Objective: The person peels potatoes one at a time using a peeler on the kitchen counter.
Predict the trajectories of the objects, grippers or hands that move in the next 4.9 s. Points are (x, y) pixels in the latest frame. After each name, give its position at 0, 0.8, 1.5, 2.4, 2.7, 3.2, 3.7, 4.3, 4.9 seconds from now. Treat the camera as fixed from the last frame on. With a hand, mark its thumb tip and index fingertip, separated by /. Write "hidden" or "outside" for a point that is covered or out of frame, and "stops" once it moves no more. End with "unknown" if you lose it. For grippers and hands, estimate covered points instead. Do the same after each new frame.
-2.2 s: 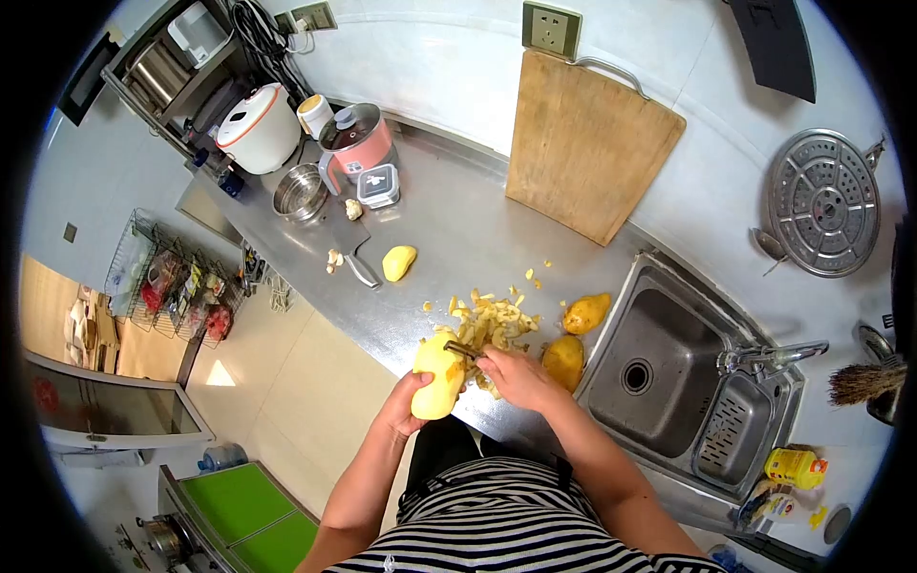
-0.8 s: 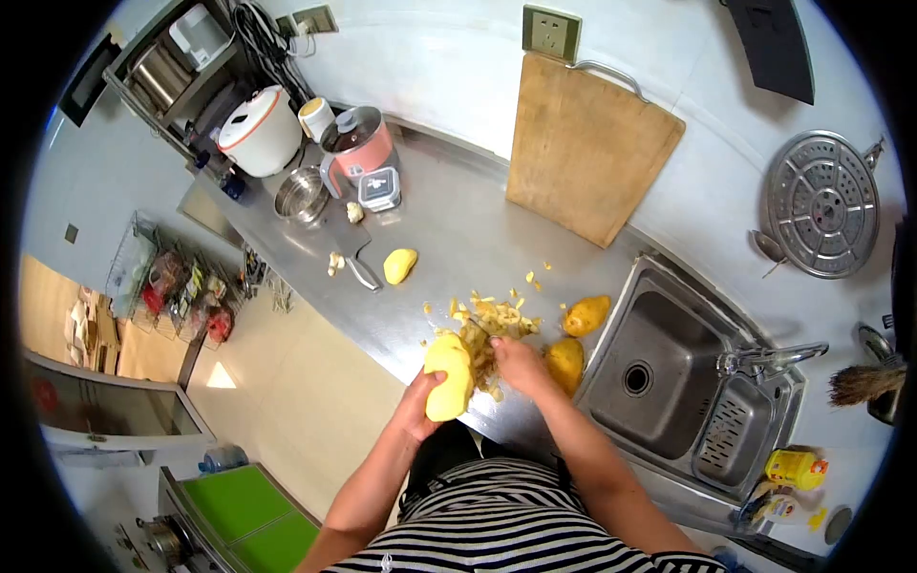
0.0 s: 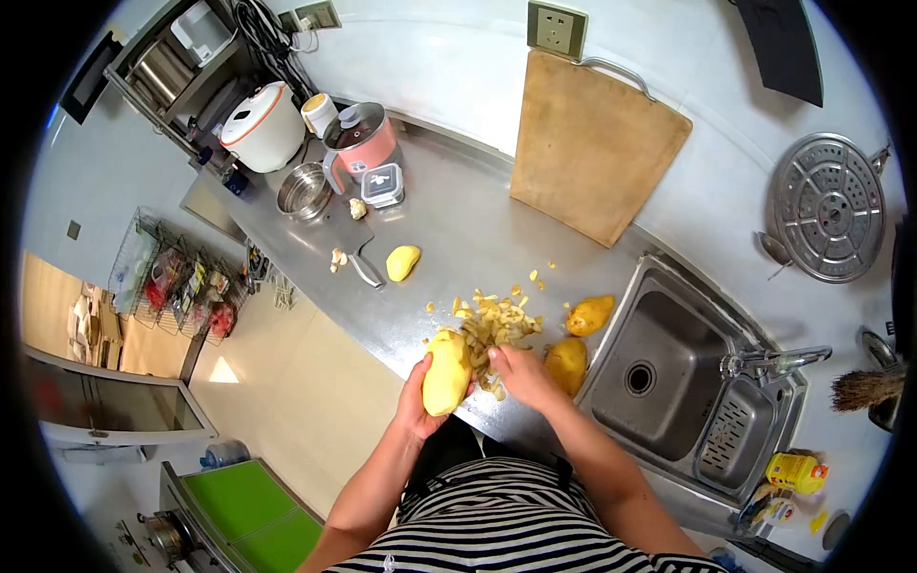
metal vegetable peeler: (487, 355) (485, 323) (465, 357) (488, 327) (476, 335) (478, 341) (492, 334) (487, 342) (488, 329)
left hand: (426, 354)/(455, 351) (419, 352)/(462, 354) (456, 376)/(465, 363) (456, 386)/(468, 366) (457, 382)/(465, 365) (465, 389)/(456, 355) (472, 400)/(464, 359) (469, 391)/(446, 355) (456, 382)/(431, 340)

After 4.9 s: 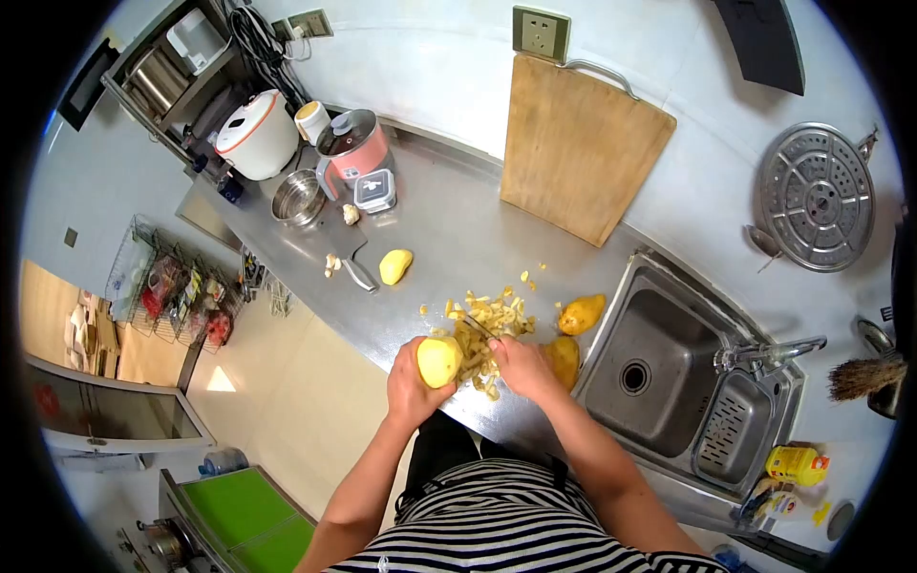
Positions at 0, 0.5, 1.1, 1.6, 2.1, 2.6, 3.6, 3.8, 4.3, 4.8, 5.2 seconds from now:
large peeled potato: (440, 362) (444, 360) (451, 357) (484, 350) (496, 357) (502, 348) (461, 351) (464, 353) (448, 346) (444, 370) (446, 374)
metal vegetable peeler: (480, 329) (491, 327) (495, 338) (510, 319) (522, 318) (532, 306) (508, 309) (503, 316) (493, 338) (454, 355) (488, 322)
left hand: (449, 381)/(424, 340) (422, 349)/(452, 340) (435, 351)/(459, 344) (489, 382)/(463, 330) (480, 341)/(476, 316) (475, 343)/(473, 327) (470, 375)/(445, 341) (473, 381)/(448, 340) (437, 344)/(431, 329) (420, 349)/(448, 345) (444, 362)/(449, 351)
right hand: (495, 345)/(506, 353) (486, 346)/(481, 362) (491, 345)/(488, 354) (501, 346)/(489, 348) (518, 352)/(505, 347) (527, 343)/(510, 334) (518, 326)/(530, 335) (502, 332)/(509, 331) (494, 349)/(488, 354) (481, 365)/(479, 353) (506, 341)/(509, 334)

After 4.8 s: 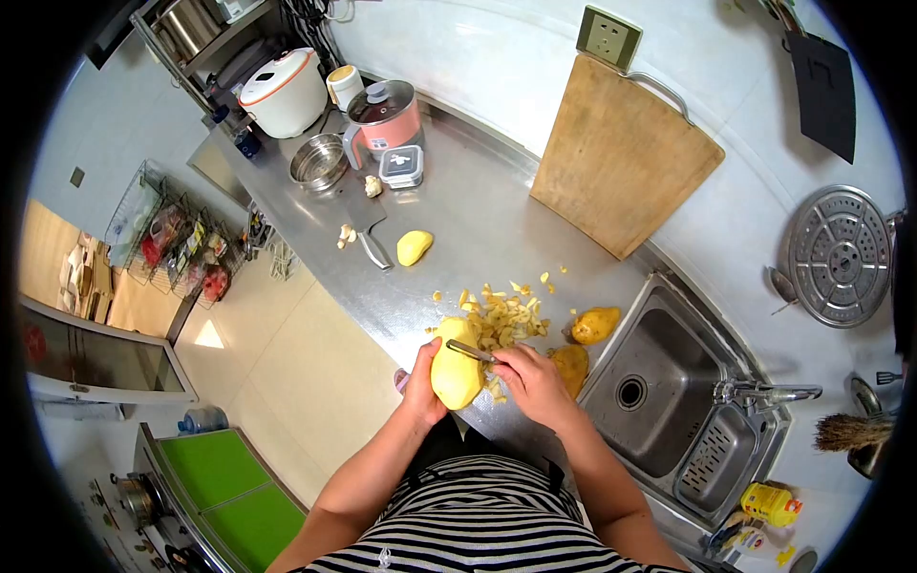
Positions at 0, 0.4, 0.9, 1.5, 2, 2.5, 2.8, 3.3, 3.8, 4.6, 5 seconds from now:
large peeled potato: (456, 364) (459, 370) (460, 360) (457, 352) (464, 357) (483, 369) (479, 365) (469, 359) (468, 357) (429, 321) (434, 264)
metal vegetable peeler: (473, 352) (510, 322) (481, 346) (474, 336) (484, 317) (513, 325) (496, 348) (503, 350) (502, 340) (502, 328) (511, 300)
left hand: (434, 340)/(463, 339) (459, 358)/(464, 345) (478, 372)/(460, 336) (464, 366)/(449, 328) (476, 353)/(460, 332) (499, 385)/(485, 337) (488, 384)/(478, 344) (474, 380)/(462, 338) (474, 380)/(460, 337) (435, 309)/(418, 298) (433, 249)/(423, 249)
right hand: (499, 367)/(499, 354) (526, 344)/(528, 337) (504, 364)/(509, 352) (500, 357)/(505, 348) (486, 342)/(483, 342) (498, 358)/(496, 342) (509, 368)/(516, 359) (510, 364)/(520, 366) (504, 352)/(516, 356) (510, 345)/(516, 342) (513, 321)/(504, 322)

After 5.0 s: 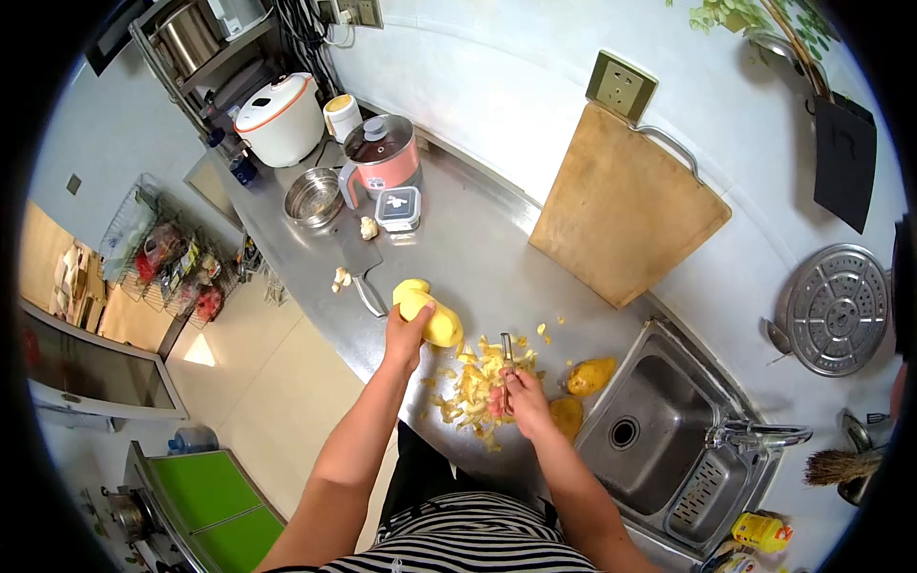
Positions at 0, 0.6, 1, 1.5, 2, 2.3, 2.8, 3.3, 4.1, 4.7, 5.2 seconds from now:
large peeled potato: (431, 319) (437, 270) (446, 270) stops
metal vegetable peeler: (507, 354) (527, 373) (572, 377) (592, 401) (596, 408) (596, 411) (578, 403) (550, 410) (487, 425) (477, 406) (467, 419)
large oval brown-skinned potato: (565, 420) (565, 420) (565, 420) (565, 420) (565, 420) (565, 420) (560, 427) (523, 434) (472, 434) (456, 428) (452, 423)
pile of potato peels: (479, 384) (479, 384) (479, 384) (505, 397) (511, 384) (507, 379) (512, 381) (503, 373) stops
left hand: (430, 303)/(420, 300) (438, 267)/(410, 256) (427, 297)/(407, 271) (479, 448)/(443, 403) (502, 407)/(501, 370) (501, 466)/(517, 433) (522, 435)/(530, 407) (531, 444)/(518, 423) (493, 446)/(469, 414) (476, 436)/(451, 409) (470, 430)/(444, 407)
right hand: (509, 375)/(500, 375) (535, 401)/(523, 398) (574, 402)/(567, 402) (579, 425)/(583, 424) (583, 437)/(587, 439) (582, 436)/(591, 444) (557, 430)/(582, 435) (521, 444)/(548, 440) (502, 444)/(517, 440) (493, 419)/(505, 416) (484, 434)/(497, 429)

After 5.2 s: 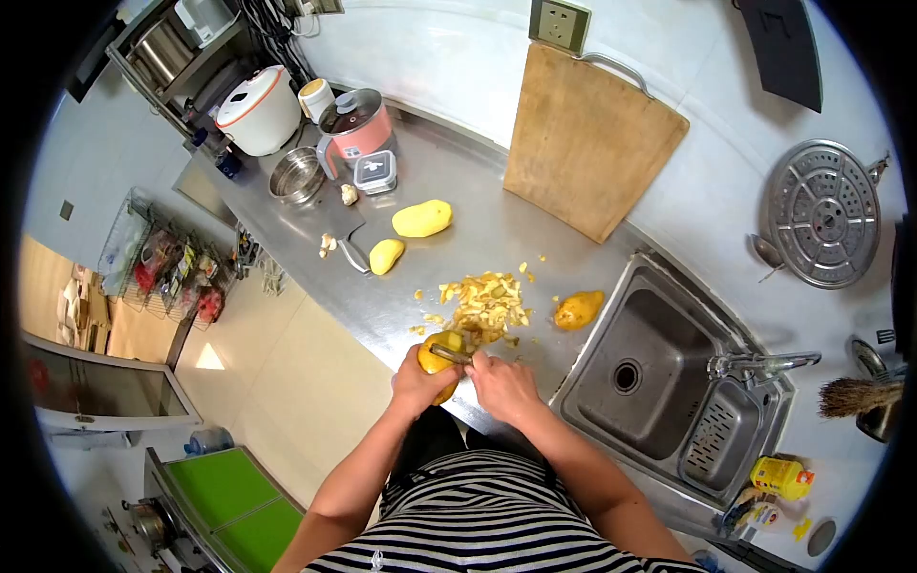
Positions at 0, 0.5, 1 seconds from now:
metal vegetable peeler: (453, 355) (487, 324) (490, 317)
right hand: (470, 369)/(484, 365) (498, 340)/(506, 341) (499, 336)/(510, 336)

